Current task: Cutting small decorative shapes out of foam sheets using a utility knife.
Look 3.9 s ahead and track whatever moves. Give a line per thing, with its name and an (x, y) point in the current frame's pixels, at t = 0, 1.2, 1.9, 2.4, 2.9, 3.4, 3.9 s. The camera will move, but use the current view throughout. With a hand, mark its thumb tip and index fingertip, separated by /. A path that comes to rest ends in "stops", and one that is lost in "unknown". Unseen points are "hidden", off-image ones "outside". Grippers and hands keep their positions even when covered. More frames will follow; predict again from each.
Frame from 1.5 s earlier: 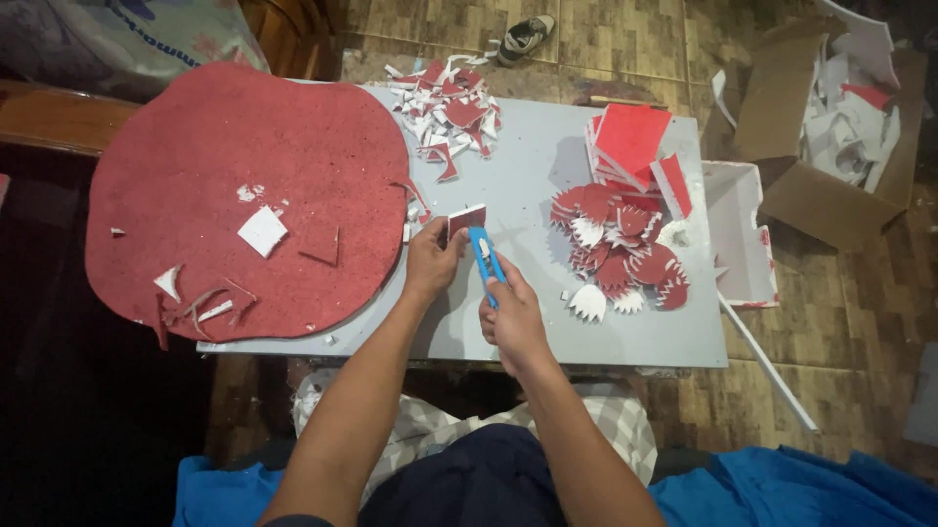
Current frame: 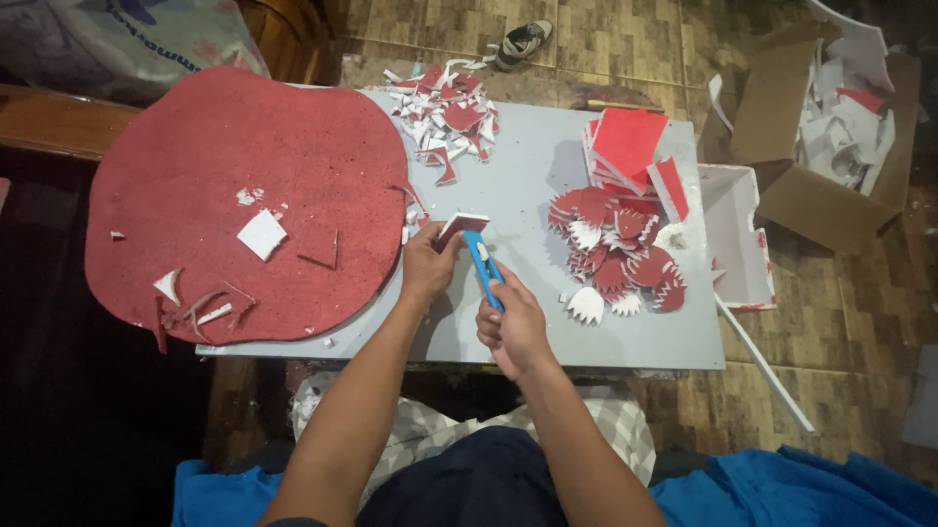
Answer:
blue utility knife: (484, 265) (482, 254) (514, 261) (509, 263) (515, 263) (534, 266) (515, 256)
small red and white foam square: (463, 228) (460, 231) (467, 227) (467, 228) (466, 228) (477, 260) (472, 226)
left hand: (463, 236)/(462, 234) (469, 244)/(465, 235) (467, 236)/(454, 216) (465, 243)/(452, 211) (463, 235)/(454, 215) (484, 262)/(472, 254) (467, 235)/(461, 209)
right hand: (493, 283)/(489, 260) (491, 275)/(489, 249) (512, 296)/(524, 259) (510, 294)/(519, 260) (514, 296)/(527, 263) (535, 297)/(543, 267) (514, 290)/(526, 256)

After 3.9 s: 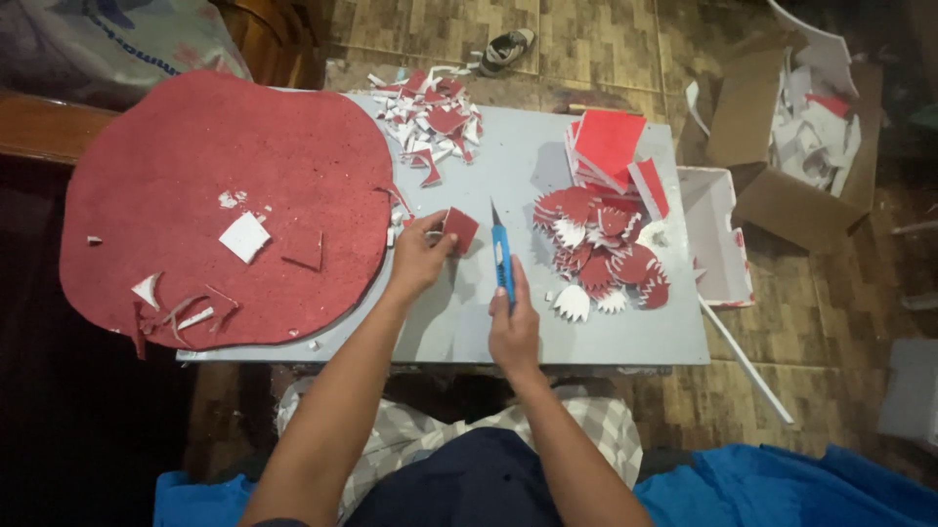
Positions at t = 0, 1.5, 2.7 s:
blue utility knife: (503, 259) (478, 269) (470, 248)
right hand: (502, 293)/(514, 260) (485, 294)/(487, 261) (481, 284)/(479, 247)

